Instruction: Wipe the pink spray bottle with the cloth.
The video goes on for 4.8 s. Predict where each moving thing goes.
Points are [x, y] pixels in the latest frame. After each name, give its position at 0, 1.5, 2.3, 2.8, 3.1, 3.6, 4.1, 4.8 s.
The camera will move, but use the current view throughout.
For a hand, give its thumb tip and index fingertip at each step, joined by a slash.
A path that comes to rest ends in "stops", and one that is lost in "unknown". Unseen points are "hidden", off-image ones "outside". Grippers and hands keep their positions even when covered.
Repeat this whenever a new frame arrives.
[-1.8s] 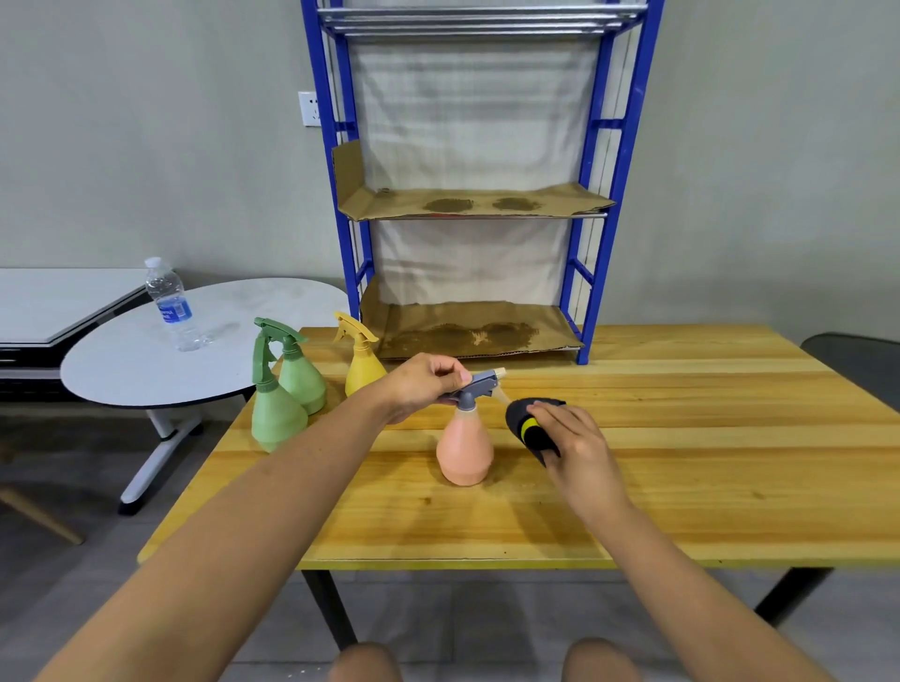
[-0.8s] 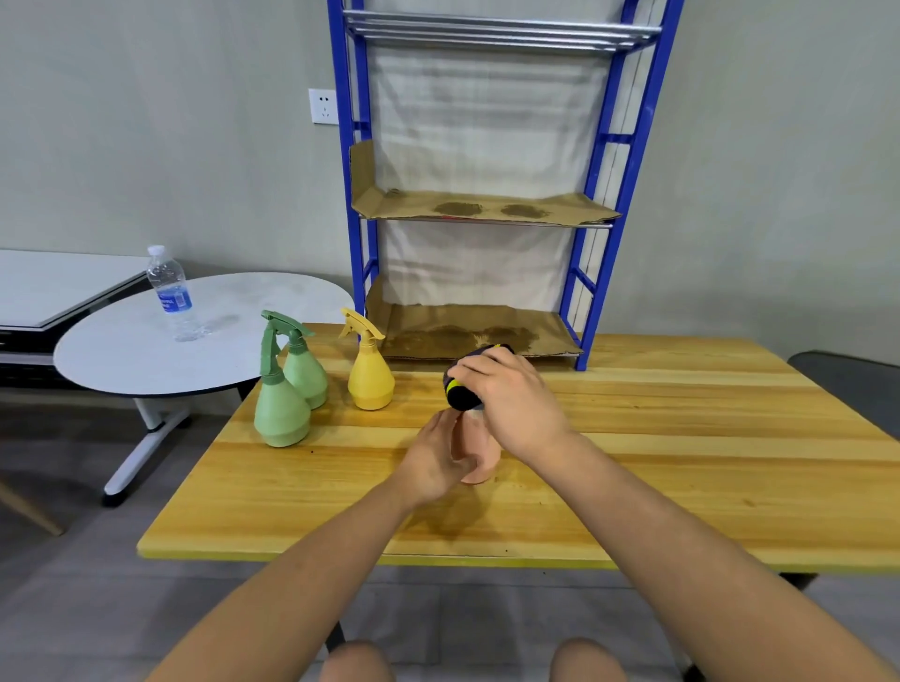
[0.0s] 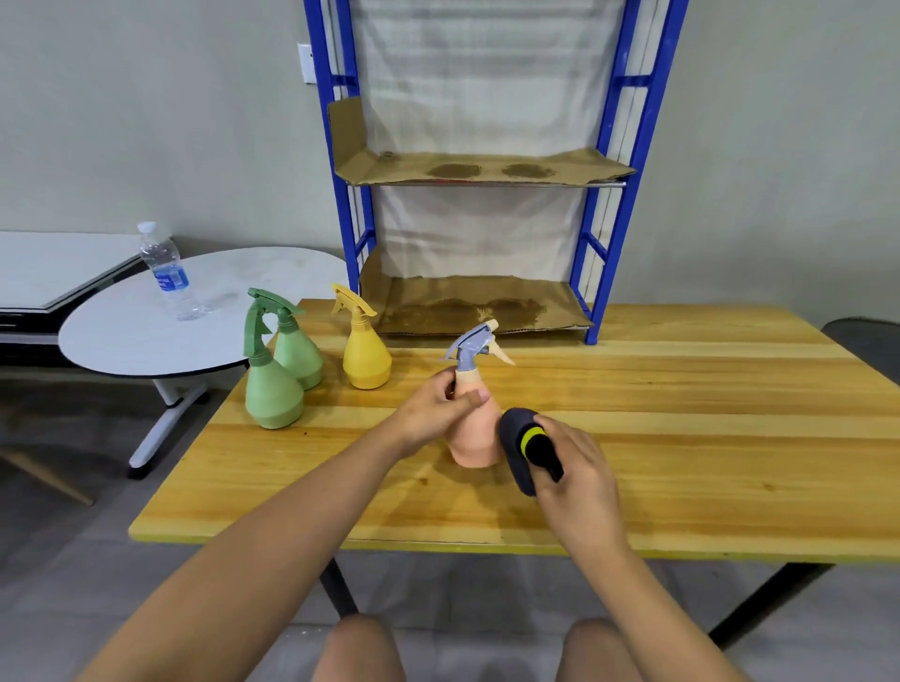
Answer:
pink spray bottle: [472, 413] [461, 379] [465, 356] [473, 353] [468, 352] [465, 350] [458, 357] [465, 370]
dark gray and yellow cloth: [526, 449] [466, 448] [478, 431] [483, 425] [481, 418] [473, 417] [467, 422] [481, 433]
left hand: [488, 394]/[481, 382] [483, 366]/[479, 365] [476, 362]/[482, 361] [478, 366]/[480, 361] [467, 353]/[478, 358] [462, 354]/[475, 361] [475, 362]/[468, 364] [463, 335]/[470, 359]
right hand: [541, 474]/[536, 423] [500, 468]/[467, 433] [514, 450]/[485, 409] [518, 448]/[489, 402] [517, 443]/[488, 397] [510, 441]/[482, 393] [503, 450]/[468, 403] [530, 448]/[490, 421]

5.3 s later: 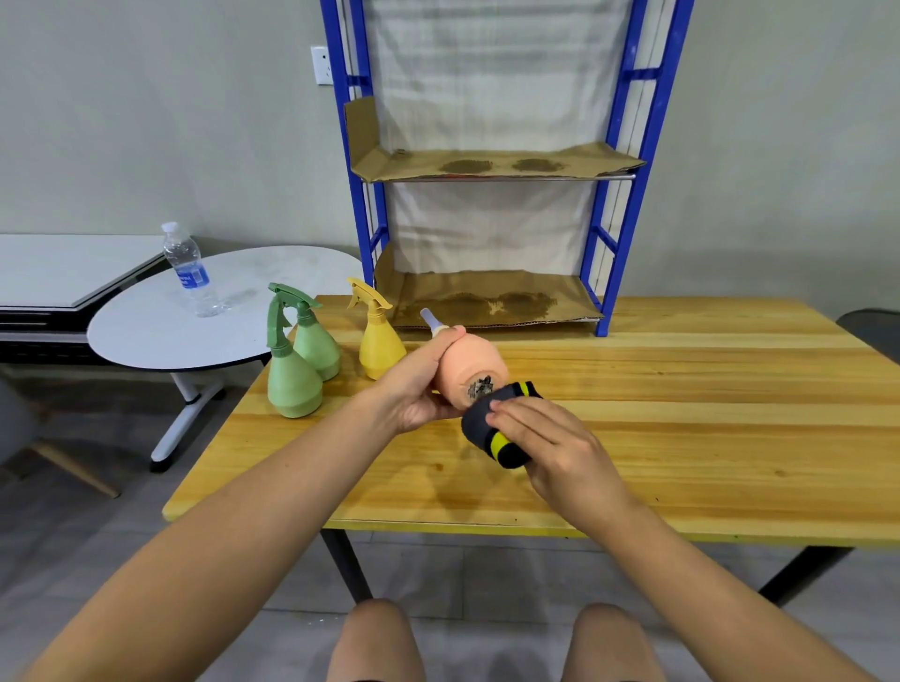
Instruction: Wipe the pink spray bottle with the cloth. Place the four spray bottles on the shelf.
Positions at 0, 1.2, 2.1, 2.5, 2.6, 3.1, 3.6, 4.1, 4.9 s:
pink spray bottle: [467, 366] [415, 364] [382, 390] stops
dark gray and yellow cloth: [494, 422] [466, 422] [461, 434] [505, 438] [543, 435] [644, 411] [692, 437] [683, 464] [677, 440]
left hand: [471, 331]/[468, 354] [422, 350]/[408, 349] [380, 405]/[360, 389] [508, 409]/[511, 422] [539, 417]/[540, 417] [623, 369]/[630, 350] [665, 380]/[664, 367] [671, 437]/[668, 426] [559, 401]/[558, 387]
right hand: [539, 429]/[496, 411] [498, 453]/[465, 414] [480, 442]/[464, 406] [544, 464]/[515, 416] [577, 465]/[553, 413] [661, 445]/[718, 358] [710, 422]/[748, 350] [695, 434]/[696, 415] [590, 396]/[586, 386]

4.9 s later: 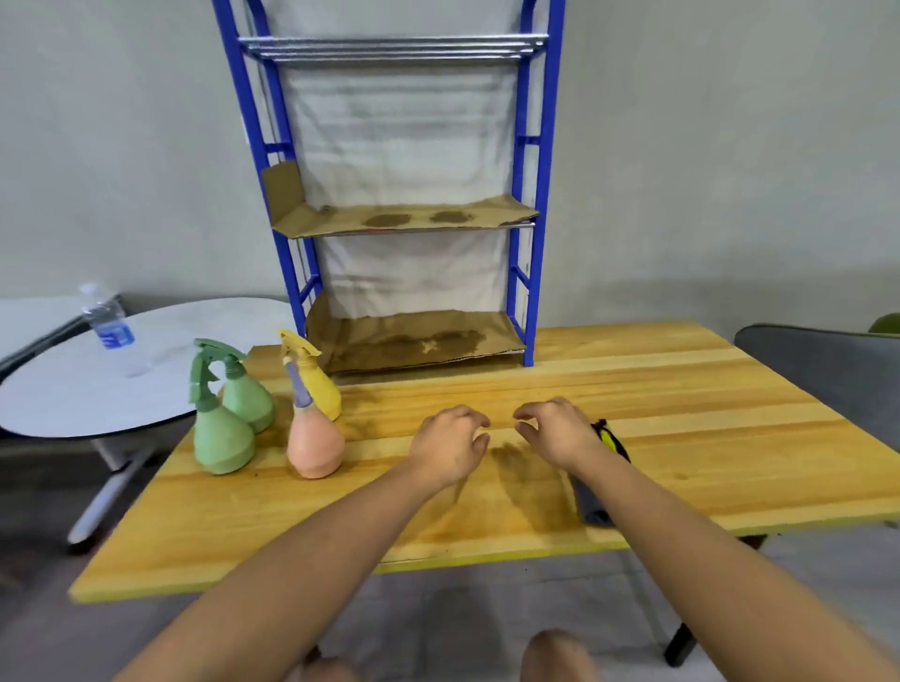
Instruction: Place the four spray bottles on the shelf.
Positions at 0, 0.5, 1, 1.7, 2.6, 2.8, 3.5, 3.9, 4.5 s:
pink spray bottle: [314, 435] [314, 435] [309, 436] [307, 424] [370, 188] [378, 196] [372, 187] stops
yellow spray bottle: [318, 385] [318, 385] [318, 385] [363, 351] [450, 176] stops
left hand: [479, 430]/[480, 417] [278, 392]/[288, 391] [301, 385]/[279, 379] [296, 370]/[293, 373] [369, 129]/[361, 135] [375, 146]/[364, 139] [294, 188]/[288, 182] [200, 332]/[185, 327] [206, 396]/[187, 402]
right hand: [508, 422]/[505, 413] [328, 387]/[327, 381] [292, 353]/[306, 332] [352, 307]/[362, 313] [446, 122]/[456, 130] [444, 150]/[452, 140] [370, 186]/[374, 166] [239, 322]/[241, 304] [230, 361]/[236, 364]

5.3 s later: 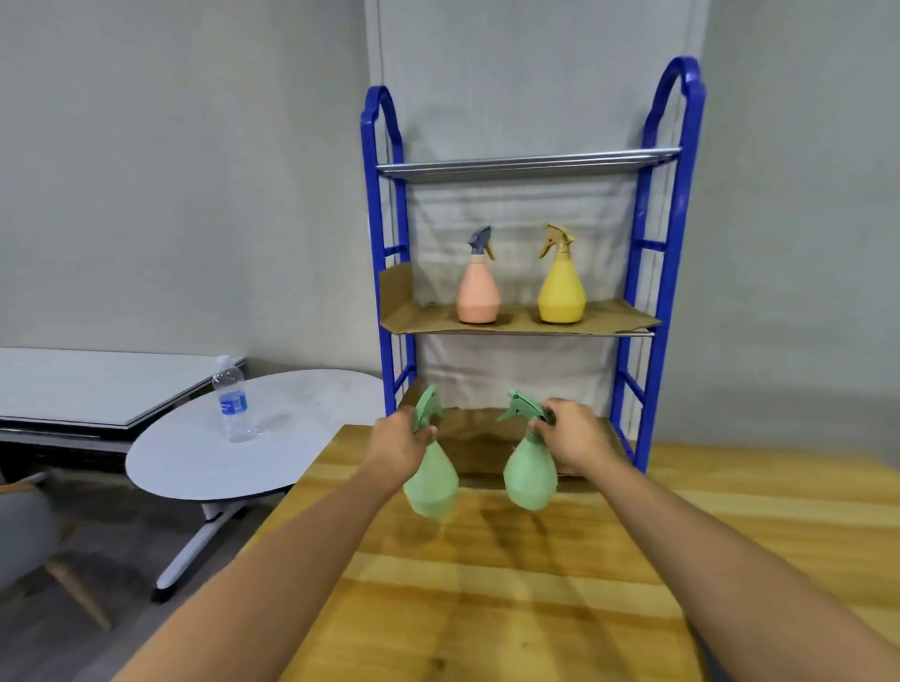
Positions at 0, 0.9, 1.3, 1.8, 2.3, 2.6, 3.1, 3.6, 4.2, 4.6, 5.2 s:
green spray bottle: [430, 471] [486, 422] [484, 422] [485, 419] stops
green spray bottle: [530, 465] [542, 419] stops
left hand: [432, 423]/[417, 427] [497, 404]/[481, 392] [484, 445]/[470, 407] [503, 443]/[467, 417] [503, 444]/[471, 414] [505, 437]/[474, 409] [505, 436]/[472, 410] [500, 432]/[473, 404] [499, 303]/[498, 301] [476, 300]/[457, 280] [493, 305]/[466, 289]
right hand: [532, 421]/[540, 427] [540, 400]/[552, 390] [530, 440]/[558, 409] [535, 439]/[553, 407] [538, 439]/[552, 409] [540, 439]/[552, 406] [541, 439]/[553, 406] [550, 427]/[573, 391] [568, 314]/[571, 333] [558, 283]/[586, 275] [548, 301]/[574, 274]

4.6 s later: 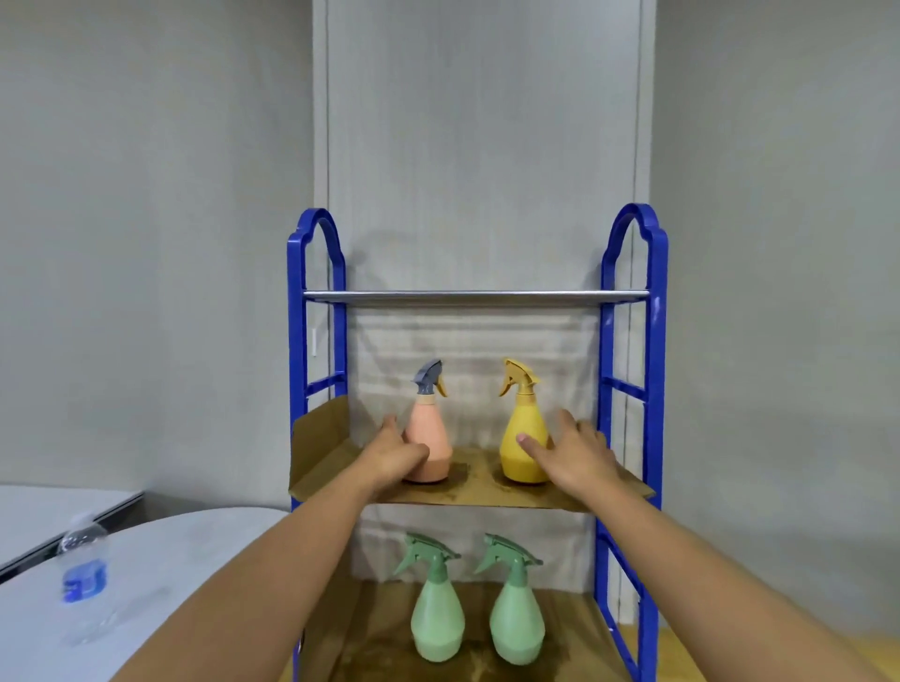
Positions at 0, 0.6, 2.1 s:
left hand: [422, 451]/[401, 422] [443, 458]/[412, 431] [449, 458]/[417, 430]
right hand: [522, 434]/[554, 421] [511, 453]/[540, 417] [498, 454]/[539, 403]

